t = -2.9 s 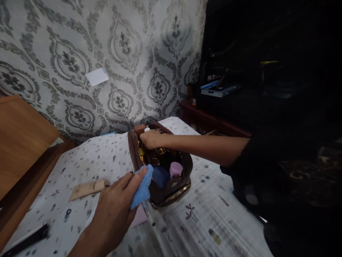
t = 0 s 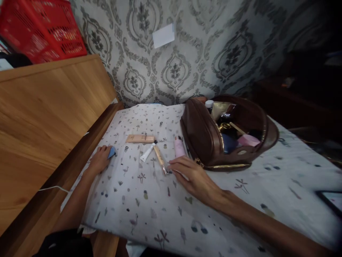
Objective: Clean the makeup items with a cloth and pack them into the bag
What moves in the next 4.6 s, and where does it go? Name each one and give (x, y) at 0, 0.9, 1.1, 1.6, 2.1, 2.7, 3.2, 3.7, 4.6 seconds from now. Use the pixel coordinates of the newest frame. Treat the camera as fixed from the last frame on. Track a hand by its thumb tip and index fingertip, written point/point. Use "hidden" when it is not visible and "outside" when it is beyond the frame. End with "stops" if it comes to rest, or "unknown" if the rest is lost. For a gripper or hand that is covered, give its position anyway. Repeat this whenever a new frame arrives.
blue cleaning cloth: (112, 152) (146, 159) (153, 162) (154, 167) (154, 157) (165, 165) (179, 169) (183, 178) (184, 179)
white cosmetic stick: hidden (157, 159) (165, 161) (174, 164) (173, 165) (175, 169) (198, 150) (237, 107) hidden
black tube with silver cap: hidden (151, 162) (159, 166) (161, 170) (159, 171) (154, 162) (151, 156) stops
left hand: (106, 157)/(112, 149) (159, 148)/(153, 147) (166, 150)/(159, 151) (162, 149)/(157, 157) (160, 147)/(158, 142) (168, 144)/(167, 153) (184, 168)/(188, 168) (189, 178)/(190, 177) (191, 178)/(192, 180)
right hand: (175, 170)/(167, 170) (170, 174)/(166, 165) (170, 172)/(166, 161) (174, 170)/(173, 160) (178, 174)/(170, 161) (177, 178)/(173, 170) (196, 164)/(198, 162) (242, 116)/(241, 107) (230, 121)/(227, 123)

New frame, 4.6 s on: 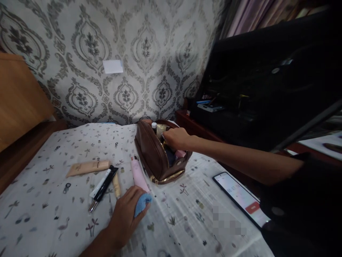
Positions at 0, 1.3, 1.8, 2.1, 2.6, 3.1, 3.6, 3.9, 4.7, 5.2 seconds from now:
blue cleaning cloth: (142, 203) hidden hidden hidden (143, 208) (90, 182) (105, 183) (98, 186) (127, 213) (98, 188)
black tube with silver cap: (104, 188) (104, 188) (104, 188) (104, 188) (104, 188) (104, 188) (112, 172) (107, 177) (124, 180) (117, 200)
right hand: (168, 139)/(166, 140) (173, 143)/(164, 132) unknown

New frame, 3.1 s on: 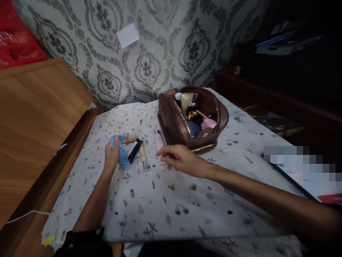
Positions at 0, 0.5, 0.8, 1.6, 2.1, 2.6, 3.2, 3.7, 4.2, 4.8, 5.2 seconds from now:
blue cleaning cloth: (121, 151) (134, 152) (128, 154) (148, 174) (126, 154) (131, 157) (126, 155) (129, 157) (137, 166) (139, 171) (138, 178)
black tube with silver cap: (135, 151) (139, 145) (134, 147) (143, 148) (141, 164) (142, 166) (141, 160) (145, 160) (147, 163) (158, 190) (165, 195)
left hand: (118, 136)/(122, 144) (133, 156)/(132, 151) (135, 151)/(133, 150) (148, 167)/(153, 158) (126, 147)/(123, 142) (134, 152)/(134, 151) (128, 150)/(130, 148) (130, 149)/(129, 150) (141, 156)/(140, 163) (140, 159)/(146, 152) (148, 164)/(147, 168)
right hand: (162, 159)/(157, 159) (150, 169)/(144, 167) (145, 171)/(142, 165) (149, 172)/(146, 167) (146, 181)/(144, 166) (145, 181)/(143, 165) (149, 169)/(153, 167) (151, 166)/(151, 159) (153, 163)/(152, 157) (148, 171)/(149, 175) (146, 186)/(154, 178)

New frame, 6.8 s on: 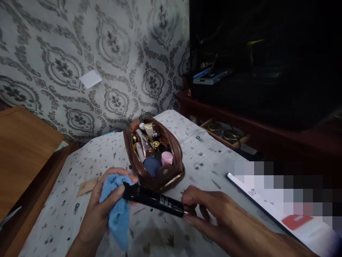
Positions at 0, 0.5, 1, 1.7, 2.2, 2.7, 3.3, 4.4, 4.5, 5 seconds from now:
blue cleaning cloth: (118, 207) (119, 201) (121, 212) (113, 220) (73, 217) (97, 202) (102, 221) (108, 235) (108, 235) (103, 235)
black tube with silver cap: (155, 200) (161, 137) (151, 141) (149, 148) stops
white tube with black cap: (101, 199) (101, 199) (101, 199) (101, 199) (101, 199) (104, 192) (115, 215) (115, 223) (115, 223) (117, 215)
left hand: (126, 181)/(124, 175) (124, 182)/(123, 177) (128, 193)/(129, 189) (121, 199)/(124, 193) (76, 192)/(82, 191) (101, 202)/(102, 198) (110, 219)/(114, 208) (119, 225)/(120, 225) (118, 226)/(119, 225) (117, 226)/(117, 223)
right hand: (187, 216)/(182, 210) (162, 147)/(167, 148) (159, 147)/(157, 146) (155, 146)/(159, 152) (125, 203)/(140, 210) (113, 210)/(116, 202) (116, 206)/(128, 202) (109, 230)/(117, 218) (111, 227)/(117, 218) (116, 208)/(125, 206)

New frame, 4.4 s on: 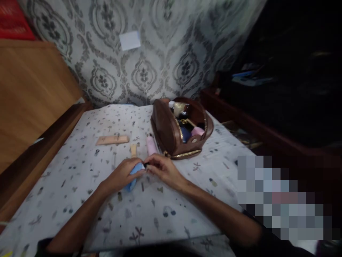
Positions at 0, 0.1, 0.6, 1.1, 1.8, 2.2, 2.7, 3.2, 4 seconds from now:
blue cleaning cloth: (135, 173) (136, 173) (130, 173) (131, 164) (168, 172) (176, 160) (180, 109) (170, 122) hidden
white tube with black cap: (144, 166) (143, 167) (146, 162) (141, 164) (195, 170) (215, 166) (244, 119) (214, 102) (196, 110)
left hand: (147, 169)/(142, 171) (147, 168)/(142, 171) (145, 169)/(140, 169) (137, 155)/(136, 151) (183, 175)/(175, 174) (185, 159)/(182, 157) (183, 110)/(184, 112) (189, 120)/(195, 116) (183, 120)/(185, 122)
right hand: (144, 167)/(145, 165) (144, 166)/(144, 164) (152, 154)/(154, 158) (148, 161)/(147, 160) (214, 167)/(212, 163) (239, 166)/(238, 161) (277, 116)/(283, 113) (229, 95)/(225, 92) (199, 104)/(195, 104)

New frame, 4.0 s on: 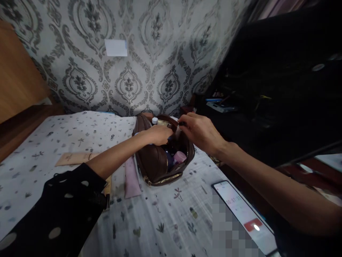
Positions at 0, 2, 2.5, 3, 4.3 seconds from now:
blue cleaning cloth: hidden hidden hidden (86, 206) (104, 198)
right hand: (181, 126)/(178, 125) (172, 125)/(169, 125) (169, 126)/(160, 122) (115, 210)/(106, 208) (110, 221)/(109, 213)

